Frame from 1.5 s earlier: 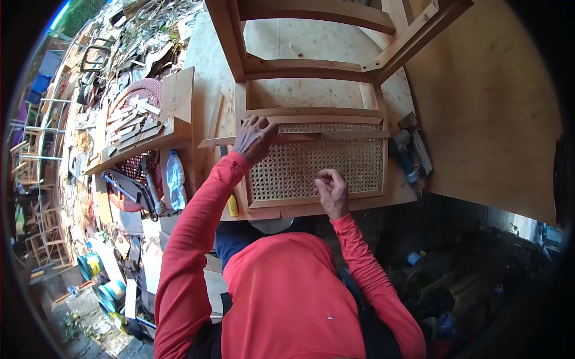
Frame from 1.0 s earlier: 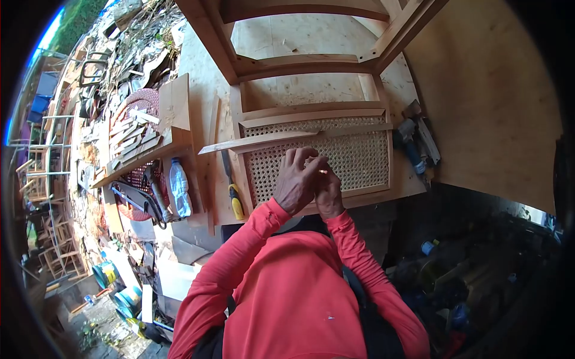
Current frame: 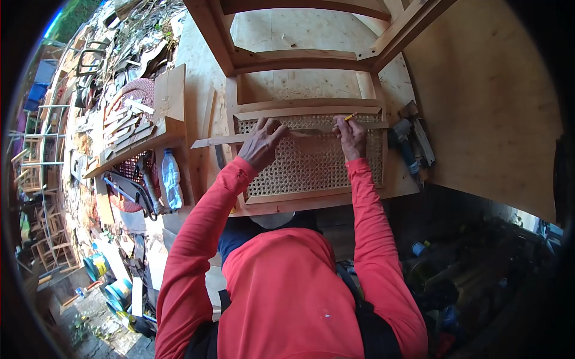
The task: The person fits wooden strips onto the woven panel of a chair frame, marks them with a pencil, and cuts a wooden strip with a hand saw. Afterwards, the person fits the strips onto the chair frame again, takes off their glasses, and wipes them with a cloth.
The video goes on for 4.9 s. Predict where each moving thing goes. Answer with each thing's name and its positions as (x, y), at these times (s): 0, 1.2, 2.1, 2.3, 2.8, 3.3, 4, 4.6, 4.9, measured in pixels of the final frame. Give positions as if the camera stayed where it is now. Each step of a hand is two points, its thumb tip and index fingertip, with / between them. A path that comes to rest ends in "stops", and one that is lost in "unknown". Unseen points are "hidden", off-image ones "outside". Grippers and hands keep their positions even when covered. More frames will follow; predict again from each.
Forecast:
left hand: (274, 138)/(287, 132) (280, 139)/(287, 135) (277, 144)/(287, 134) (272, 144)/(279, 128) (226, 148)/(226, 143) (227, 148)/(230, 142) (235, 146)/(240, 143) stops
right hand: (340, 118)/(335, 119) (340, 119)/(335, 119) (307, 135)/(307, 127) (305, 135)/(306, 131) (307, 132)/(305, 129) (304, 134)/(301, 127) (296, 133)/(295, 126) (281, 134)/(283, 128) (281, 131)/(284, 126)

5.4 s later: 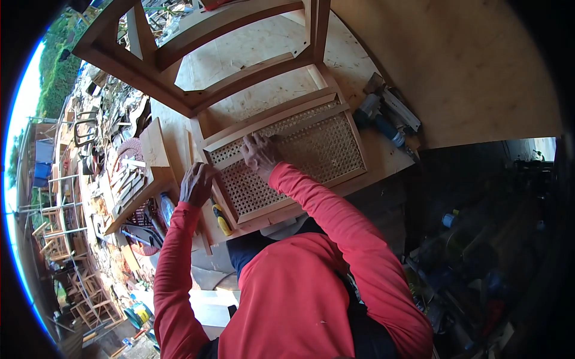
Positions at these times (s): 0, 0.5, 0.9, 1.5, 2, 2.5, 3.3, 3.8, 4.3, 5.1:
short wooden strip with angled ends: (230, 161) (230, 162) (231, 161) (230, 163) (230, 163) (230, 164) (229, 163) (239, 182) (229, 177) (229, 177)
yellow pencil: hidden hidden hidden (293, 134) (290, 136) (288, 135) (294, 161) (293, 177) (263, 216) hidden
left hand: (212, 175)/(212, 169) (206, 178)/(208, 171) (224, 172)/(221, 157) (238, 160)/(241, 154) (237, 161)/(242, 154) (237, 162)/(240, 155) (235, 162)/(239, 154) (262, 189)/(260, 178) (255, 220)/(256, 216) (183, 291)/(167, 279)
right hand: (245, 151)/(247, 145) (250, 150)/(249, 147) (250, 151)/(248, 146) (284, 137)/(279, 132) (285, 137)/(282, 133) (282, 135)/(279, 133) (286, 161)/(285, 164) (291, 185)/(298, 187) (271, 214)/(269, 210) (163, 279)/(164, 278)

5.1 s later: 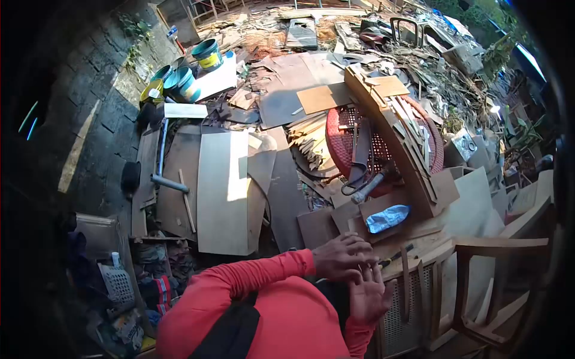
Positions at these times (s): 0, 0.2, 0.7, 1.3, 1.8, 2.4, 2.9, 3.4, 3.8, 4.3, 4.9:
black-framed eyeglasses: hidden hidden (394, 239) (179, 221) (219, 311) hidden hidden (215, 265) (198, 277) (195, 289) (155, 285)
left hand: (360, 274)/(374, 256) (283, 198)/(284, 169) (99, 274)/(58, 226) (157, 216)/(159, 217) (209, 307)/(209, 309) (231, 311)/(230, 313) (220, 288)/(218, 287) (214, 273)/(209, 271) (201, 284)/(199, 286) (196, 294)/(195, 295) (139, 279)/(144, 273)
right hand: (396, 280)/(379, 257) (419, 303)/(426, 261) (462, 223)/(435, 127) (268, 282)/(222, 269) (235, 310)/(206, 307) (349, 330)/(292, 310) (359, 248)/(336, 186) (169, 113)/(151, 107) unknown

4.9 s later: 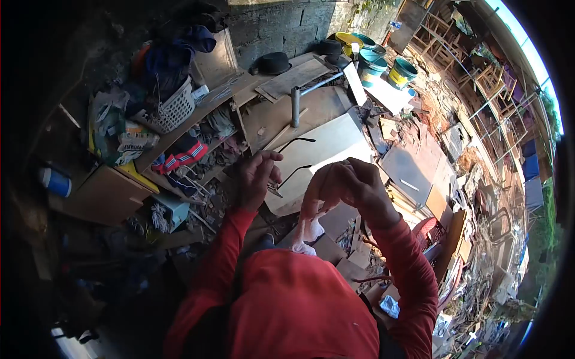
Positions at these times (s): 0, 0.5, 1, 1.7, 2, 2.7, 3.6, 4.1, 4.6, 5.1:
black-framed eyeglasses: (277, 181) (306, 170) (290, 157) (363, 157) (366, 144) (372, 138) (333, 149) (290, 127) (247, 127) (281, 178)
small pale terry cloth: (316, 202) (321, 177) (313, 217) (364, 275) (393, 250) (370, 259) (366, 256) (326, 196) (326, 136) hidden
left hand: (271, 160)/(279, 161) (309, 181)/(302, 178) (302, 175)/(296, 163) (377, 193)/(356, 169) (389, 196)/(359, 168) (373, 194)/(362, 176) (346, 200)/(325, 174) (305, 153)/(296, 140) (236, 141)/(246, 140) (266, 181)/(271, 180)
right hand: (340, 167)/(336, 184) (324, 175)/(323, 176) (312, 203)/(307, 208) (288, 251)/(280, 243) (342, 274)/(325, 260) (274, 237)/(269, 220) (314, 255)/(303, 223) (334, 224)/(308, 198) (370, 130)/(368, 107) unknown

